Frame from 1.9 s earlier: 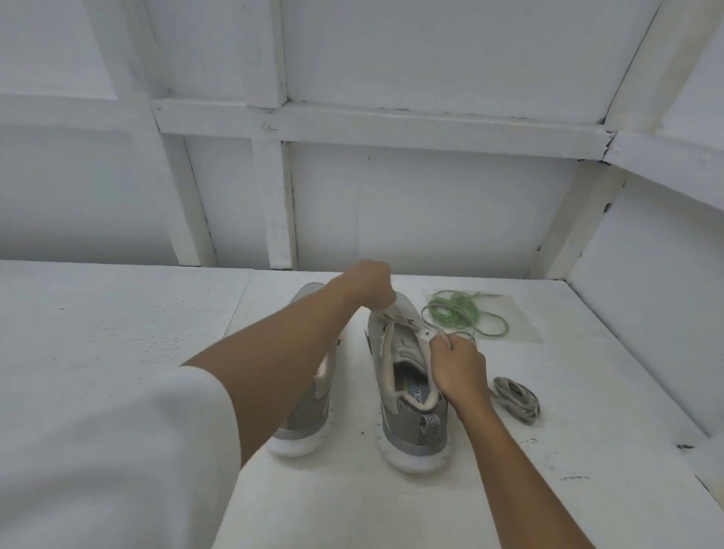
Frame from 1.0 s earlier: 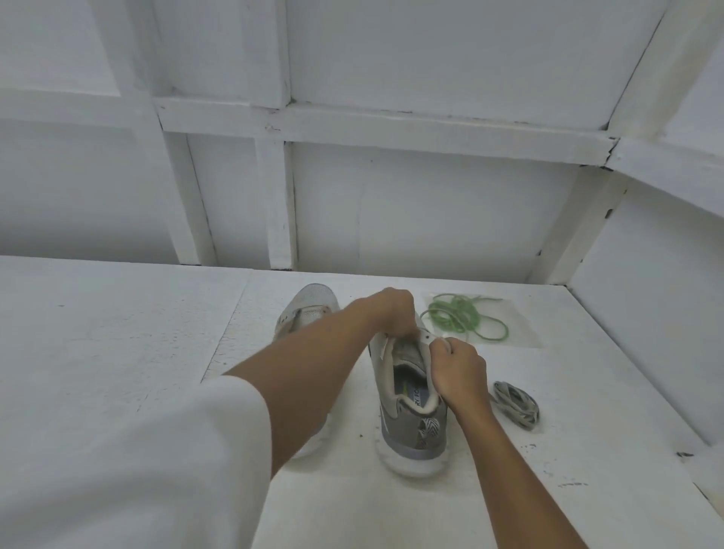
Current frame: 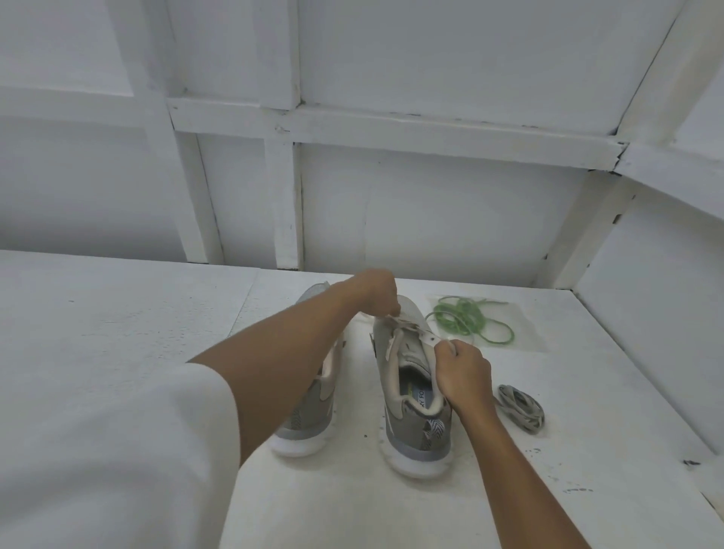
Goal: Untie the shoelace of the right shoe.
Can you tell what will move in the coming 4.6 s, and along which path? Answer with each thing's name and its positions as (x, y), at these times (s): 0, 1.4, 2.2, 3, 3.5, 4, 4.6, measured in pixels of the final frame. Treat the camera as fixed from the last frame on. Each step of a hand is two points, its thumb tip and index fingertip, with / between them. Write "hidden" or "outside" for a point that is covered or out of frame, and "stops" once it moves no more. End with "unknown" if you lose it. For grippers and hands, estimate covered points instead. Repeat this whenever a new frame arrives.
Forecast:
grey shoelace: (400, 323) (393, 324) (420, 314) (422, 329) (426, 318) (430, 307) (429, 310)
left hand: (394, 309)/(382, 308) (378, 326)/(383, 335) stops
right hand: (448, 345)/(451, 366) (396, 322)/(396, 322) (432, 302)/(432, 299) (405, 312)/(399, 301) (435, 288)/(430, 268) (459, 286)/(458, 279) (450, 291)/(449, 287)

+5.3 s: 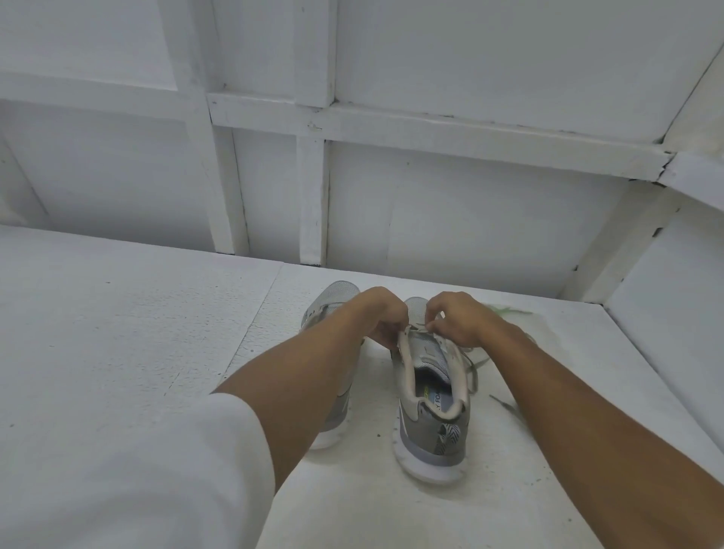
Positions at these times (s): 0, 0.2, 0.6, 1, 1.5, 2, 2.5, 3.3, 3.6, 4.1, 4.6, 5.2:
grey shoelace: (432, 329) (446, 332) (464, 328) (440, 332) (410, 319) (429, 326) (443, 330) (441, 327) (418, 310) (403, 285) (402, 290) (439, 328)
left hand: (396, 327)/(399, 340) (394, 327)/(397, 340) (407, 323)/(407, 328) (427, 329)/(418, 326) (381, 291)/(379, 296) (421, 306)/(409, 304) (435, 338)/(422, 333) (429, 326)/(417, 324) (404, 284)/(397, 287) (372, 244)/(375, 250) (378, 254)/(378, 254) (430, 326)/(419, 324)
right hand: (428, 328)/(428, 330) (445, 319)/(443, 325) (484, 322)/(480, 325) (449, 341)/(447, 354) (466, 350)/(453, 361) (464, 348)/(450, 348) (463, 351)/(452, 360) (464, 351)/(457, 364) (463, 351)/(451, 359) (464, 351)/(451, 357) (464, 350)/(450, 357) (464, 353)/(459, 365)

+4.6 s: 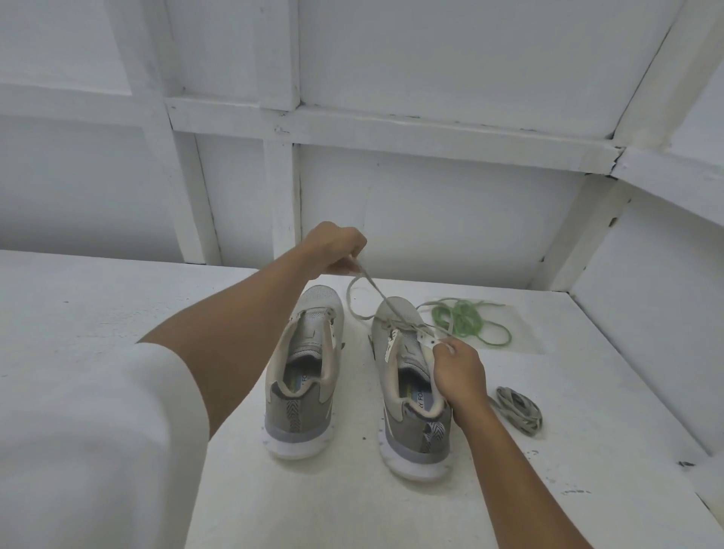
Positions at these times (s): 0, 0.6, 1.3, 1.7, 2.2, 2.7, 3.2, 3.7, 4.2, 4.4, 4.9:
grey shoelace: (379, 291) (417, 326) (387, 322) (412, 326) (444, 308) (437, 314) (420, 325) (418, 326) (428, 315) (421, 325) (420, 326)
left hand: (353, 257)/(353, 256) (409, 325)/(398, 323) (364, 312)/(362, 312) (393, 323)/(386, 328) (377, 330)/(378, 337) stops
right hand: (442, 346)/(430, 354) (443, 349)/(439, 362) (423, 328)/(423, 347) (418, 325)/(416, 322) (489, 285)/(478, 284) (465, 303)/(456, 295) (433, 318)/(426, 318) (421, 324)/(418, 323) (432, 317)/(427, 298) (430, 322)/(427, 324) (421, 324)/(418, 321)

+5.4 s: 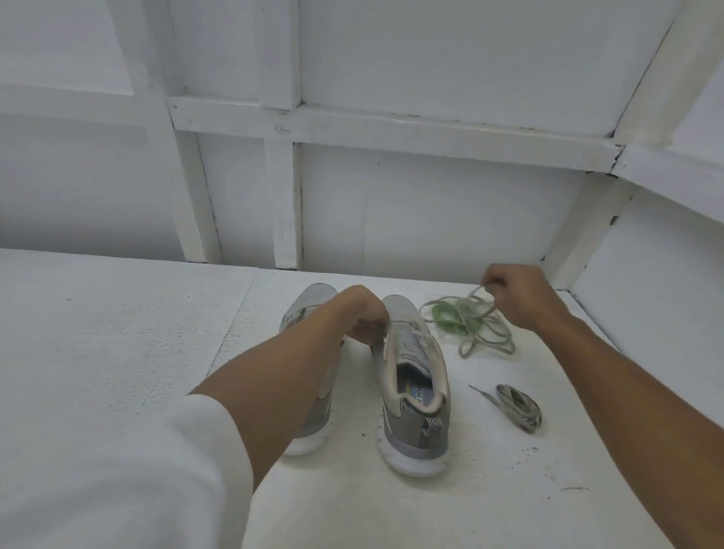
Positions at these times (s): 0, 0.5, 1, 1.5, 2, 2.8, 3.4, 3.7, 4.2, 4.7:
grey shoelace: (477, 319) (482, 304) (475, 279) (460, 276) (446, 262) (439, 258) (448, 308) (446, 299) (444, 300) (467, 302)
left hand: (386, 321)/(383, 332) (460, 272)/(459, 302) (435, 297)/(435, 327) (458, 234)/(462, 306) (431, 181)/(477, 253) (432, 184)/(473, 250) (460, 249)/(451, 326) (462, 256)/(454, 307) (473, 266)/(461, 307) (484, 286)/(478, 293)
right hand: (493, 285)/(484, 290) (478, 259)/(469, 252) (506, 252)/(492, 263) (484, 245)/(475, 273) (445, 312)/(436, 334) (441, 317)/(427, 332) (464, 299)/(455, 315) (463, 297)/(438, 303) (466, 300)/(448, 297) (481, 296)/(475, 282)

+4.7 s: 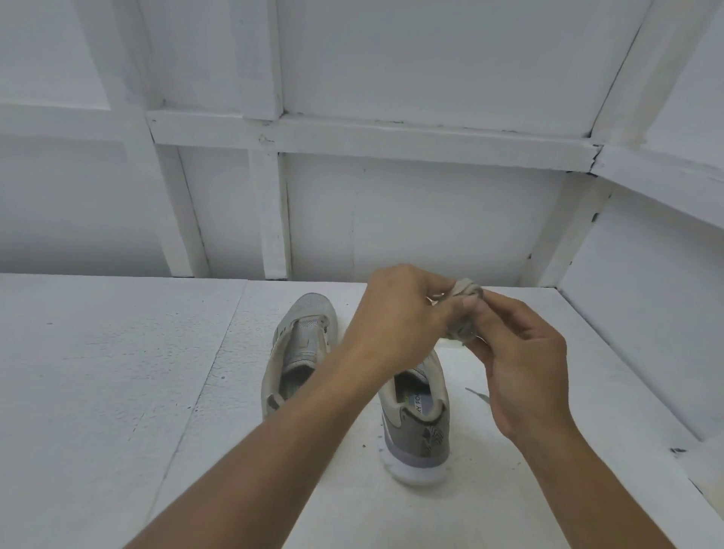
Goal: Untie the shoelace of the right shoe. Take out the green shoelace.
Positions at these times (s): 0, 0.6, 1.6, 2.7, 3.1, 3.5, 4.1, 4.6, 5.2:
grey shoelace: (462, 309) (489, 325) (503, 403) outside hidden hidden hidden hidden hidden
grey shoelace: (480, 395) (480, 395) (501, 408) outside hidden hidden hidden hidden hidden
clear plastic bag with green shoelace: (492, 338) (492, 338) (492, 338) (492, 338) (492, 338) (492, 338) (492, 338) (492, 338) (476, 320)
left hand: (478, 293)/(472, 299) (493, 296)/(479, 335) (506, 339)/(497, 347) outside outside outside (592, 391)/(597, 362) (441, 274)/(441, 279) (457, 303)/(444, 302)
right hand: (475, 302)/(469, 289) (474, 324)/(467, 324) (523, 417)/(501, 399) outside outside outside (643, 412)/(642, 388) (508, 273)/(501, 265) (503, 322)/(513, 307)

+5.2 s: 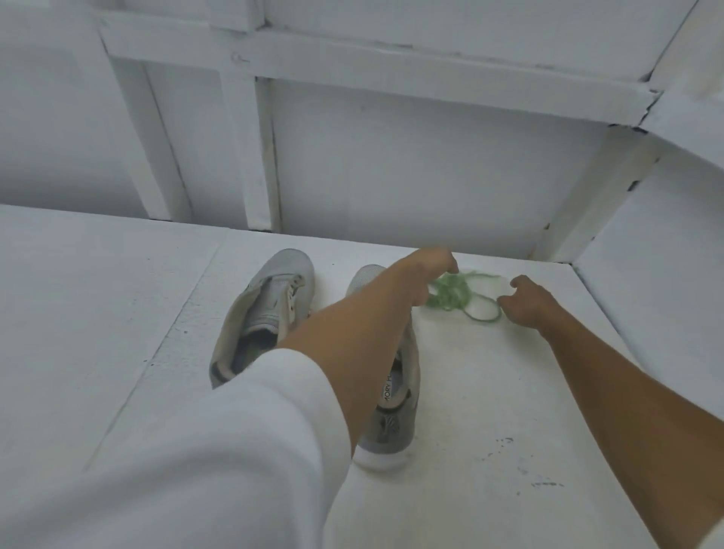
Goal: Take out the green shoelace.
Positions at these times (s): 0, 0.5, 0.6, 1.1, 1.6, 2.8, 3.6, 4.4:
clear plastic bag with green shoelace: (469, 294) (479, 301) (477, 288) (417, 228) (255, 243) (281, 268) (251, 303) (321, 268)
left hand: (450, 273)/(438, 271) (444, 277)/(443, 276) (440, 266)/(441, 265) (333, 171)/(333, 183) (315, 190)/(306, 218) (310, 167)/(308, 195) (347, 171)/(343, 202) (289, 199)/(319, 263)
right hand: (501, 298)/(516, 283) (522, 308)/(525, 308) (525, 289)/(525, 285) (434, 134)/(431, 138) (300, 160)/(304, 172) (373, 204)/(352, 173) (382, 243)/(361, 238) (395, 272)/(332, 244)

